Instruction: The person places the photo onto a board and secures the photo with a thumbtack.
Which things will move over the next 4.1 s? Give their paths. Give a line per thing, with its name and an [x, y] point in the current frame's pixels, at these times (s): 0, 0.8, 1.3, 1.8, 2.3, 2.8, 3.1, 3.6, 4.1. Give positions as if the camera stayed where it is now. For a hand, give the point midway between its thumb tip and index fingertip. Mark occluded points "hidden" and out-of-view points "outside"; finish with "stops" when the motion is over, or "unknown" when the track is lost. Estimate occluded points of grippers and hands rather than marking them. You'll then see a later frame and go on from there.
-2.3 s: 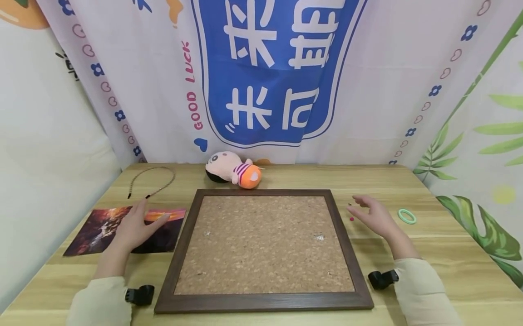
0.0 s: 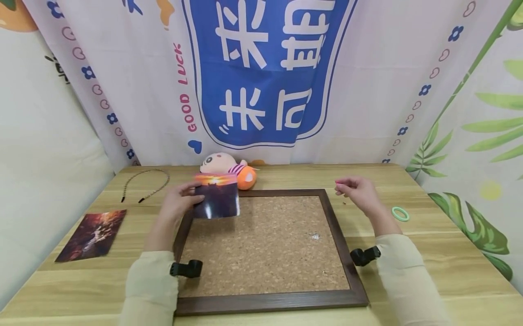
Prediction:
sunset tower photo: [216, 197] [286, 202] [304, 211] [307, 214] [306, 215] [307, 214] hidden hidden hidden
pink thumbtack: [337, 192] [321, 187] [320, 191] [319, 193] [315, 197] [315, 196] [309, 194] [304, 197] [305, 198]
left hand: [195, 190] [266, 196] [285, 205] [288, 208] [287, 209] [295, 214] unknown
right hand: [328, 184] [313, 179] [313, 182] [312, 186] [307, 196] [306, 194] [301, 192] [297, 195] [297, 196]

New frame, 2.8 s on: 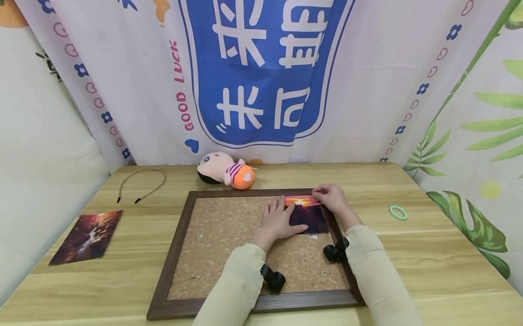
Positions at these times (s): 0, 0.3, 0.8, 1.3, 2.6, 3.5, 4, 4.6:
pink thumbtack: [314, 196] [307, 193] [303, 197] stops
right hand: [305, 193] [299, 192] [295, 194] [295, 195] [294, 197] [295, 198] [300, 188] [327, 178]

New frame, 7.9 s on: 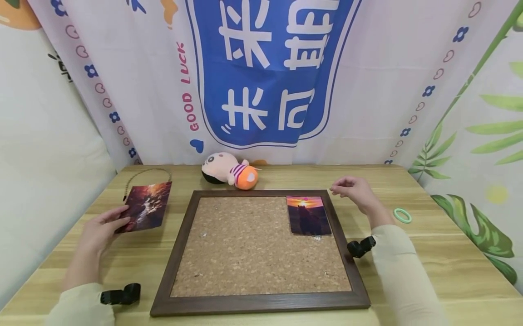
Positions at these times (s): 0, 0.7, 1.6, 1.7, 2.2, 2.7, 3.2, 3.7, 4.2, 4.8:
autumn forest stream photo: [145, 207] [191, 203] [212, 217] [211, 218] [213, 217] [214, 217] [214, 218] [214, 218] hidden hidden
small metallic thumbtack: [332, 190] [296, 184] [264, 199] [262, 200] [237, 215] [235, 221] [235, 220] [227, 200] [218, 195] [216, 198]
left hand: [129, 209] [171, 202] [192, 213] stops
right hand: [324, 187] [289, 184] [258, 199] [254, 201] [231, 216] [228, 224] [228, 223] [221, 200] [211, 195] [208, 198]

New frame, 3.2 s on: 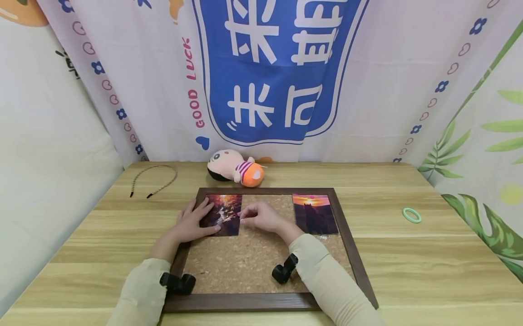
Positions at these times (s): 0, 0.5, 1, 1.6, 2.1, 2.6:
small metallic thumbtack: [240, 217] [233, 198] [224, 192] [221, 196] [221, 197] hidden
right hand: [234, 220] [226, 198] [217, 192] [214, 195] [214, 197] unknown

